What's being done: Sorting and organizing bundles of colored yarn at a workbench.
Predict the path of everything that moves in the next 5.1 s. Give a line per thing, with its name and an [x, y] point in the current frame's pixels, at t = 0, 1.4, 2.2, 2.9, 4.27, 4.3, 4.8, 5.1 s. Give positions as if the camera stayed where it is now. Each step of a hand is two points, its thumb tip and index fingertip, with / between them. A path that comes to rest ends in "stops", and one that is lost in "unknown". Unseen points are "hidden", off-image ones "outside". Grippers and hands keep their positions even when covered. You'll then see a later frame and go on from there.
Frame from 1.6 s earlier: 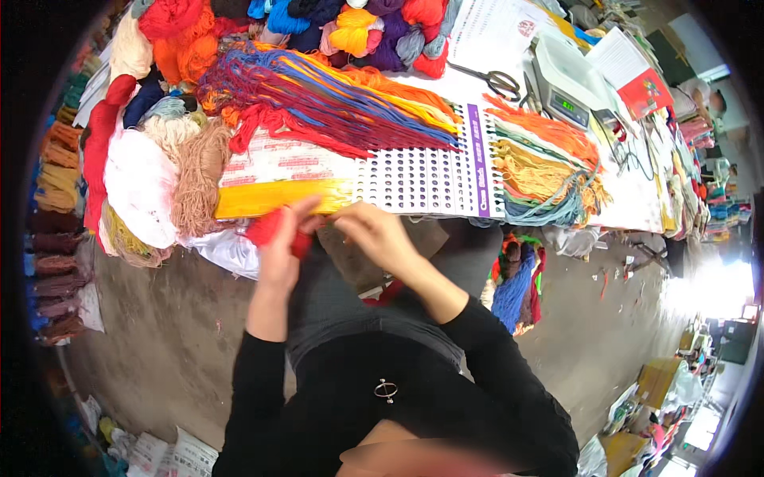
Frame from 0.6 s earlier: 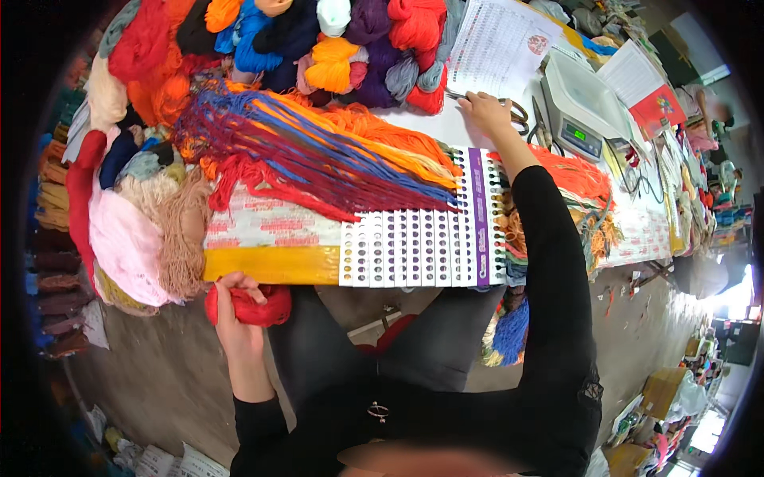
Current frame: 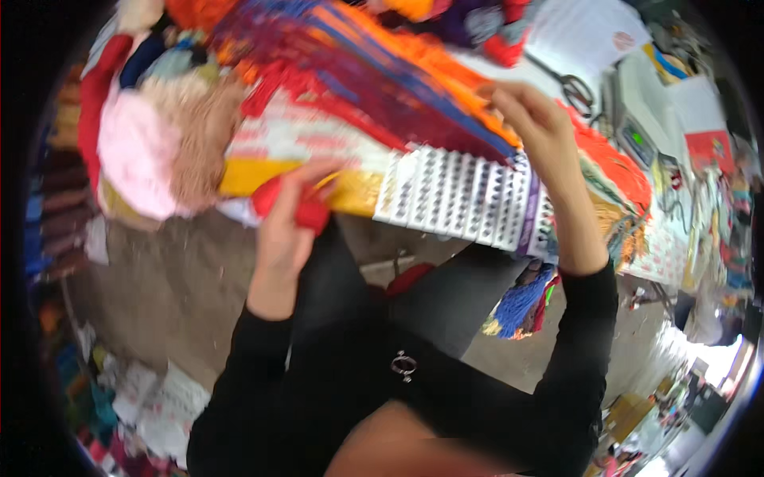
red yarn bundle: [290, 203] [297, 240] [305, 246] [306, 240] [310, 251] [310, 251] [302, 243] [298, 240]
small bunch of red yarn strands: hidden [379, 255] [399, 247] [395, 245] [396, 248] [397, 248] [399, 252] [367, 291]
left hand: [286, 174]/[324, 163] [335, 213]/[355, 217] [334, 214]/[381, 223] [329, 208]/[369, 202] [344, 217]/[401, 223] [345, 217]/[401, 224] [324, 208]/[367, 213] [332, 211]/[372, 228]
right hand: [498, 95]/[487, 89] [407, 255]/[398, 264] [435, 236]/[419, 242] [418, 245]/[403, 255] [403, 254]/[392, 259] [406, 254]/[395, 260] [422, 251]/[408, 259] [368, 313]/[362, 318]

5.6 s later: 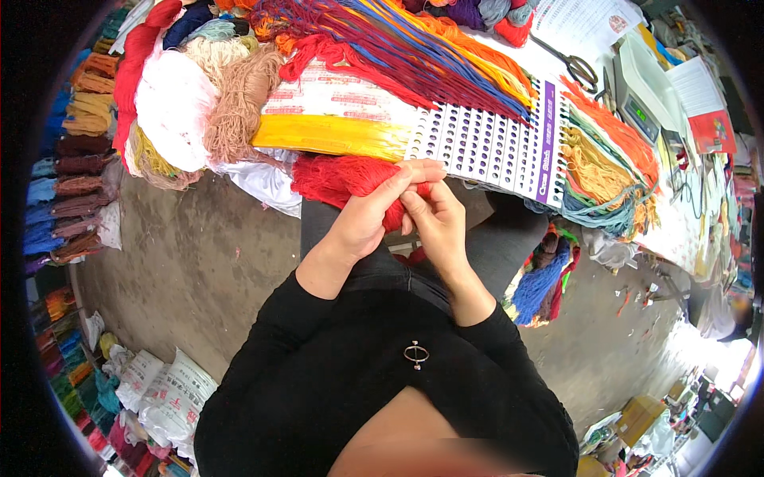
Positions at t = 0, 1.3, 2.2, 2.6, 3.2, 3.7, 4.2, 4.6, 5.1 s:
red yarn bundle: [346, 181] [335, 172] [178, 232] [348, 153] [396, 118] [383, 107] [413, 108] [312, 132] [386, 109]
small bunch of red yarn strands: [421, 190] [431, 192] [677, 271] [571, 156] [561, 149] [551, 145] [537, 143] [399, 77] [376, 66]
left hand: [398, 165]/[436, 173] [356, 139]/[395, 147] [135, 204]/[141, 187] [403, 103]/[424, 111] [453, 109]/[455, 119] [434, 98]/[435, 107] [451, 111]/[455, 117] [313, 36]/[323, 35] [433, 107]/[432, 99]
right hand: [407, 195]/[404, 194] [432, 196]/[425, 205] [755, 261]/[757, 247] [481, 111]/[480, 109] [463, 112]/[463, 113] [457, 114]/[465, 108] [466, 110]/[471, 103] [448, 118]/[464, 108] [448, 118]/[461, 108]

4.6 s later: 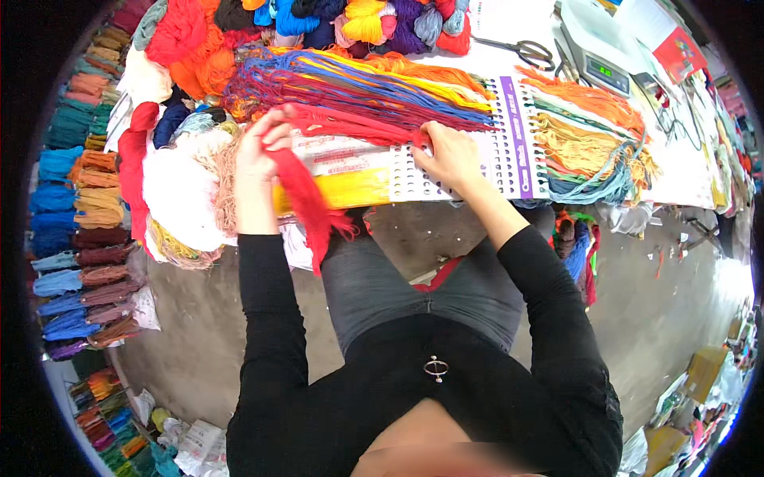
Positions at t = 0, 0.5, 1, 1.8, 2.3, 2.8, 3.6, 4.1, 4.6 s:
red yarn bundle: [304, 197] [363, 158] [373, 155] [345, 196] [337, 193] [339, 192] [335, 196] [345, 209] [346, 202]
small bunch of red yarn strands: [358, 129] [337, 124] [343, 123] [343, 134] stops
small bunch of red yarn strands: hidden hidden hidden hidden [391, 200] [395, 204] [384, 225] [402, 198] [408, 194]
left hand: [278, 113]/[286, 110] [403, 142]/[400, 135] [405, 141]/[405, 131] [366, 167]/[398, 169] [340, 159]/[378, 155] [340, 156]/[382, 163] [344, 163]/[387, 185] [380, 178]/[416, 176] [357, 168]/[402, 170]
right hand: [419, 147]/[430, 134] [418, 148]/[428, 134] [421, 146]/[431, 131] [378, 193]/[376, 194] [416, 186]/[409, 199] [423, 188]/[416, 198] [396, 237]/[391, 252] [392, 205]/[389, 206] [414, 194]/[408, 202]

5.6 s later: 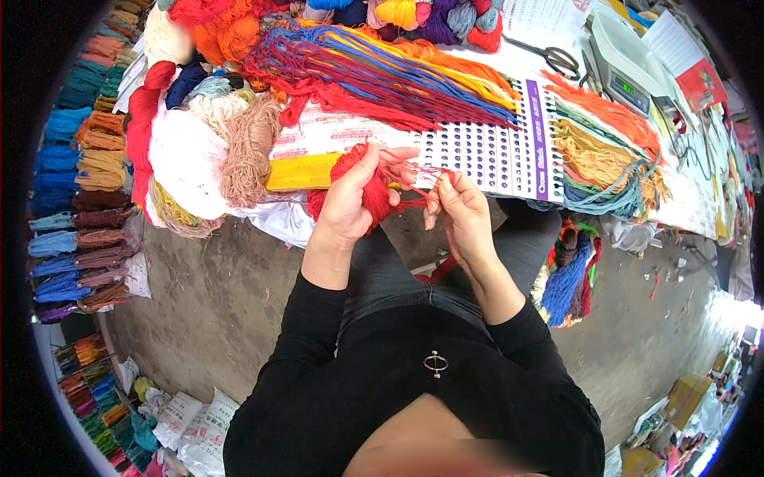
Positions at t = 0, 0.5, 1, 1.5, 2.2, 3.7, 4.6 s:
red yarn bundle: [355, 178] [355, 176] [358, 188] [366, 189] [356, 185] [218, 246] [387, 157]
small bunch of red yarn strands: [427, 179] [408, 193] [428, 181] [428, 180] [430, 181] [693, 211] [558, 139]
left hand: [369, 143]/[412, 151] [371, 144]/[414, 158] [385, 156]/[431, 164] [389, 157]/[433, 163] [370, 155]/[400, 161] [250, 172]/[268, 156] [452, 136]/[457, 139]
right hand: [447, 178]/[435, 187] [422, 202]/[413, 213] [419, 188]/[411, 189] [419, 189]/[412, 193] [431, 188]/[425, 198] [678, 113]/[676, 99] [466, 133]/[469, 128]

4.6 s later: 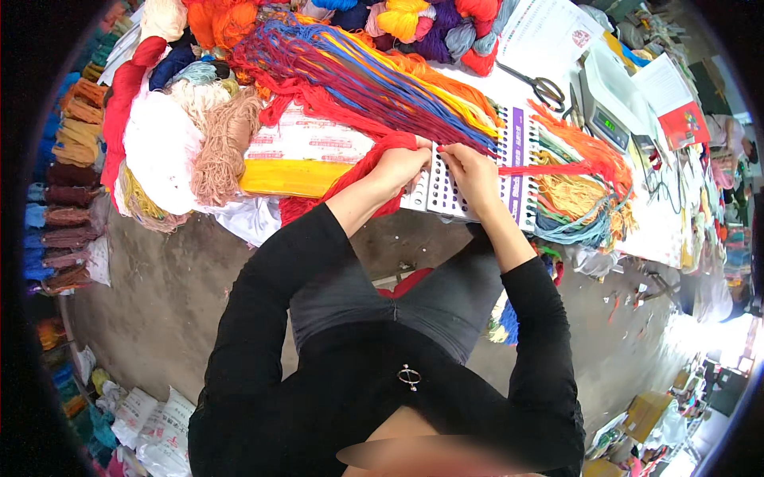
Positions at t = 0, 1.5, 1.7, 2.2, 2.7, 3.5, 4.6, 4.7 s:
red yarn bundle: [364, 169] [377, 149] [366, 149] [348, 158] [362, 149] [320, 132] [377, 161] [376, 161]
small bunch of red yarn strands: [537, 171] [532, 167] [524, 167] [432, 147] [423, 145] [393, 135] [350, 113] [350, 113]
left hand: [433, 156]/[437, 159] [432, 131]/[431, 137] [403, 121]/[410, 131] [406, 129]/[400, 121] [400, 134]/[402, 122] [358, 117]/[356, 104] [431, 152]/[428, 147] [432, 151]/[429, 147]
right hand: [447, 154]/[450, 150] [438, 155]/[444, 144] [434, 157]/[440, 146] [456, 153]/[464, 153] [431, 158]/[448, 148] [433, 158]/[448, 149] unknown

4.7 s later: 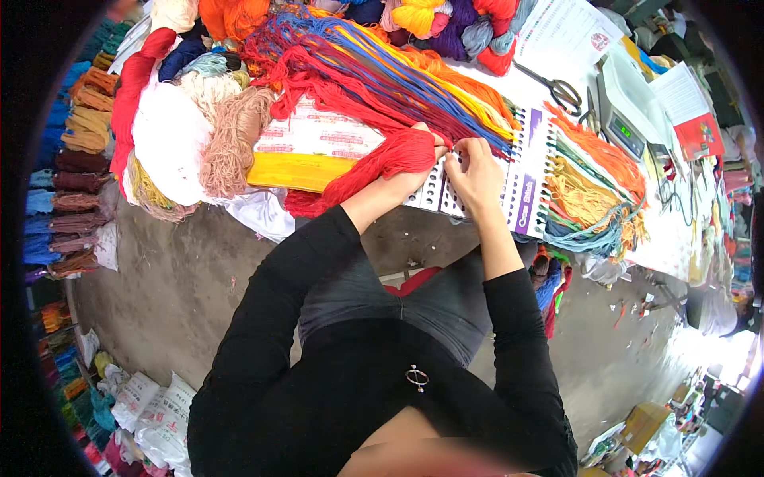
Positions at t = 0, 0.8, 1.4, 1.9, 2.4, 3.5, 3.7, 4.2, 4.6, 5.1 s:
red yarn bundle: [388, 159] [372, 149] [388, 152] [390, 156] [317, 122] [280, 136] [229, 207] [318, 251] [327, 242] [318, 235]
small bunch of red yarn strands: [364, 112] [364, 112] [364, 112] [364, 112] [388, 125] [372, 113] [365, 113] stops
left hand: [445, 151]/[442, 146] [423, 136]/[420, 133] [435, 142]/[437, 139] [435, 148]/[437, 136] [367, 94]/[376, 95] [296, 96]/[292, 79] [164, 181]/[174, 163] [376, 217]/[402, 212] [356, 203]/[390, 199] [341, 202]/[371, 200]

